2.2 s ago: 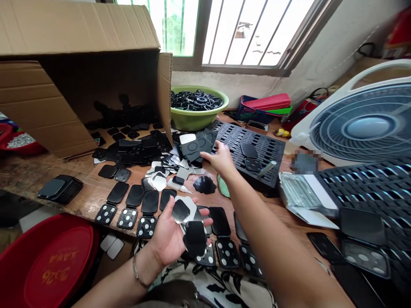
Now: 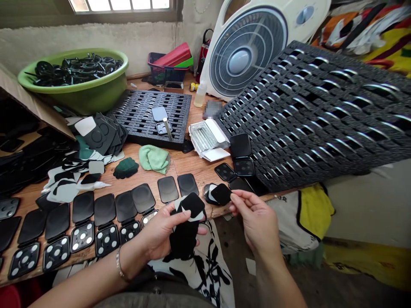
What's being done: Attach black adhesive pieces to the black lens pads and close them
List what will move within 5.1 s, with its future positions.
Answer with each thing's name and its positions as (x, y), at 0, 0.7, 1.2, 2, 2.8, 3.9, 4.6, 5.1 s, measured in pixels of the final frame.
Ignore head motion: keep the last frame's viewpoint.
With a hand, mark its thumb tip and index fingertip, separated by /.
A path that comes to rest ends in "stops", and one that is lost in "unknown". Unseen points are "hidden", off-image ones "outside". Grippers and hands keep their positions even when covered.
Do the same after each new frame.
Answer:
stack of black and white adhesive pieces: (185, 226) (168, 205) (169, 204) (172, 196) (158, 197) (168, 218) (163, 213) (169, 216)
black square adhesive piece: hidden hidden hidden (175, 199) (179, 165) (177, 165) (177, 165) hidden
left hand: (195, 212)/(192, 207) (171, 191)/(171, 188) (172, 191)/(176, 186) (169, 184)/(175, 180) (154, 182)/(158, 176) (171, 212)/(176, 199) (167, 213)/(172, 191) (173, 217)/(177, 194)
right hand: (229, 194)/(230, 193) (184, 164)/(184, 169) (185, 196)/(185, 195) (180, 201)/(182, 197) (182, 161)/(185, 161) (192, 186)/(195, 182) (177, 174)/(175, 174) (181, 201)/(181, 197)

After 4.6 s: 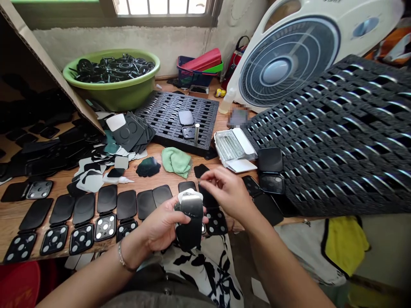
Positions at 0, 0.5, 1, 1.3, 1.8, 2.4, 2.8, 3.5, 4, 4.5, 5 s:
black square adhesive piece: hidden (198, 210) (209, 197) (210, 184) (202, 172) (201, 173) (201, 173) (201, 173) hidden hidden hidden
black square adhesive piece: hidden hidden hidden hidden hidden (197, 208) (237, 194) hidden hidden hidden hidden
black square adhesive piece: hidden hidden hidden hidden hidden hidden hidden (191, 219) (201, 172) stops
left hand: (195, 220)/(198, 198) (201, 226)/(202, 201) (198, 224)/(200, 200) (193, 221)/(196, 198) (192, 219)/(195, 197) (190, 226)/(196, 195) (187, 225)/(193, 201) (189, 201)/(201, 206) (184, 199)/(193, 200) (178, 194)/(193, 196) (181, 198)/(189, 196)
right hand: (203, 181)/(201, 180) (208, 209)/(207, 206) (216, 197)/(216, 194) (216, 187)/(218, 186) (210, 173)/(209, 171) (202, 205)/(205, 204) (240, 194)/(242, 193) (197, 228)/(195, 211) (203, 169)/(208, 167) (189, 195)/(192, 194) (202, 209)/(188, 207)

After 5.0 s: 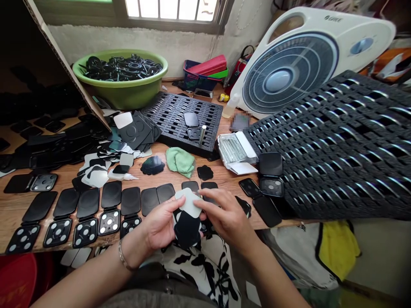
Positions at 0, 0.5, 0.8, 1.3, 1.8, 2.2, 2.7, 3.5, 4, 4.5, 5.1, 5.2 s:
stack of black and white adhesive pieces: (187, 218) (185, 218) (186, 220) (188, 232) (186, 224) (184, 215) (197, 217) (185, 201) (182, 199) (174, 192) (175, 191) (177, 194)
black square adhesive piece: hidden (208, 181) (205, 173) (206, 174) hidden hidden hidden hidden hidden hidden hidden hidden
black square adhesive piece: hidden hidden hidden (192, 208) (212, 186) (230, 187) (239, 207) hidden hidden hidden hidden hidden
black square adhesive piece: hidden hidden hidden hidden hidden hidden hidden (190, 207) (184, 208) (179, 200) (201, 174) (203, 172)
left hand: (186, 197)/(194, 195) (185, 209)/(195, 201) (187, 224)/(195, 198) (189, 234)/(201, 205) (190, 220)/(192, 199) (187, 205)/(190, 196) (198, 217)/(204, 200) (190, 205)/(188, 185) (183, 195)/(185, 185) (177, 187)/(175, 179) (175, 187)/(175, 179) (178, 189)/(179, 182)
right hand: (208, 207)/(194, 205) (212, 183)/(211, 179) (213, 175)/(210, 169) (203, 206)/(191, 201) (215, 189)/(213, 190) (237, 193)/(235, 184) (242, 208)/(249, 201) (209, 169)/(210, 167) (192, 201)/(193, 197) (180, 209)/(186, 196) (202, 175)/(206, 176) (205, 170)/(211, 171)

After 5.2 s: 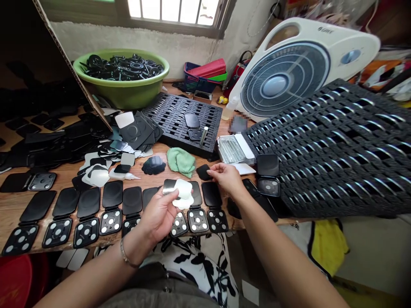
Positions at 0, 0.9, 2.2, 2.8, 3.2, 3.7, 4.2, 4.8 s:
stack of black and white adhesive pieces: (180, 193) (184, 200) (187, 209) (186, 208) (188, 211) (179, 199) (183, 202) (188, 203)
black square adhesive piece: hidden hidden (186, 202) (204, 173) hidden hidden hidden hidden
black square adhesive piece: hidden hidden hidden (181, 197) (193, 187) hidden hidden hidden
left hand: (181, 188)/(182, 181) (191, 202)/(186, 186) (181, 190)/(191, 187) (187, 214)/(189, 190) (192, 215)/(191, 193) (171, 188)/(181, 184) (178, 184)/(192, 197) (187, 199)/(183, 200)
right hand: (206, 169)/(212, 171) (207, 204)/(193, 203) (194, 207)/(191, 194) (205, 168)/(205, 164) (194, 183)/(198, 183) (186, 210)/(177, 194) (191, 210)/(180, 202) (198, 200)/(199, 194)

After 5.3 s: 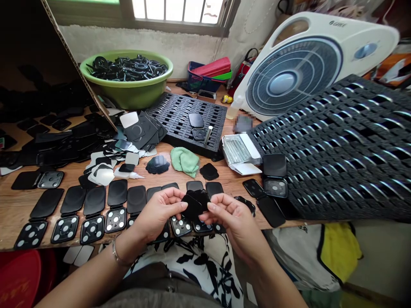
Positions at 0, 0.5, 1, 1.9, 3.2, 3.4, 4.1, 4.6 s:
stack of black and white adhesive pieces: (195, 204) (191, 202) (187, 204) (192, 194) hidden hidden hidden hidden
black square adhesive piece: (200, 201) (244, 206) hidden hidden hidden hidden hidden hidden
black square adhesive piece: hidden hidden (212, 190) (210, 171) (212, 173) (211, 172) (197, 163) (206, 176)
black square adhesive piece: hidden hidden hidden hidden (223, 168) (224, 171) (212, 168) (211, 178)
left hand: (193, 204)/(187, 199) (191, 203)/(184, 196) (189, 204)/(187, 195) (192, 199)/(187, 186) (207, 176)/(213, 169) (216, 169)/(214, 164) (196, 163)/(188, 160) (205, 177)/(198, 171)
right hand: (206, 202)/(209, 206) (252, 204)/(259, 207) (215, 190)/(216, 191) (202, 189)/(202, 185) (225, 167)/(229, 164) (226, 170)/(230, 167) (215, 166)/(217, 163) (211, 178)/(212, 180)

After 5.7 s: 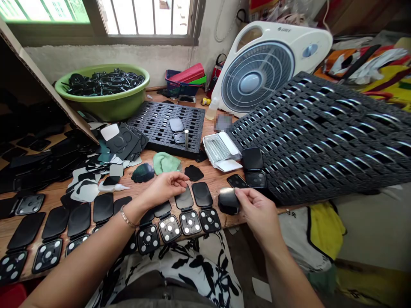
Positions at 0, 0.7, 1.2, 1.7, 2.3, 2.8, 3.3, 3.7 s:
pile of glossy dark adhesive pieces: (143, 173) (145, 172) (141, 174) (168, 200) (180, 199) (191, 201) (177, 184) (178, 187)
left hand: (187, 192)/(192, 182) (147, 175)/(139, 168) (147, 178)/(147, 172) (171, 209)/(175, 191) (181, 208)/(184, 190) (194, 208)/(194, 193) (180, 181)/(180, 176) (179, 189)/(182, 178)
right hand: (233, 189)/(231, 195) (167, 183)/(165, 185) (157, 175)/(155, 168) (173, 189)/(174, 185) (192, 189)/(191, 189) (230, 193)/(233, 192) (197, 169)/(201, 175) (184, 176)/(185, 176)

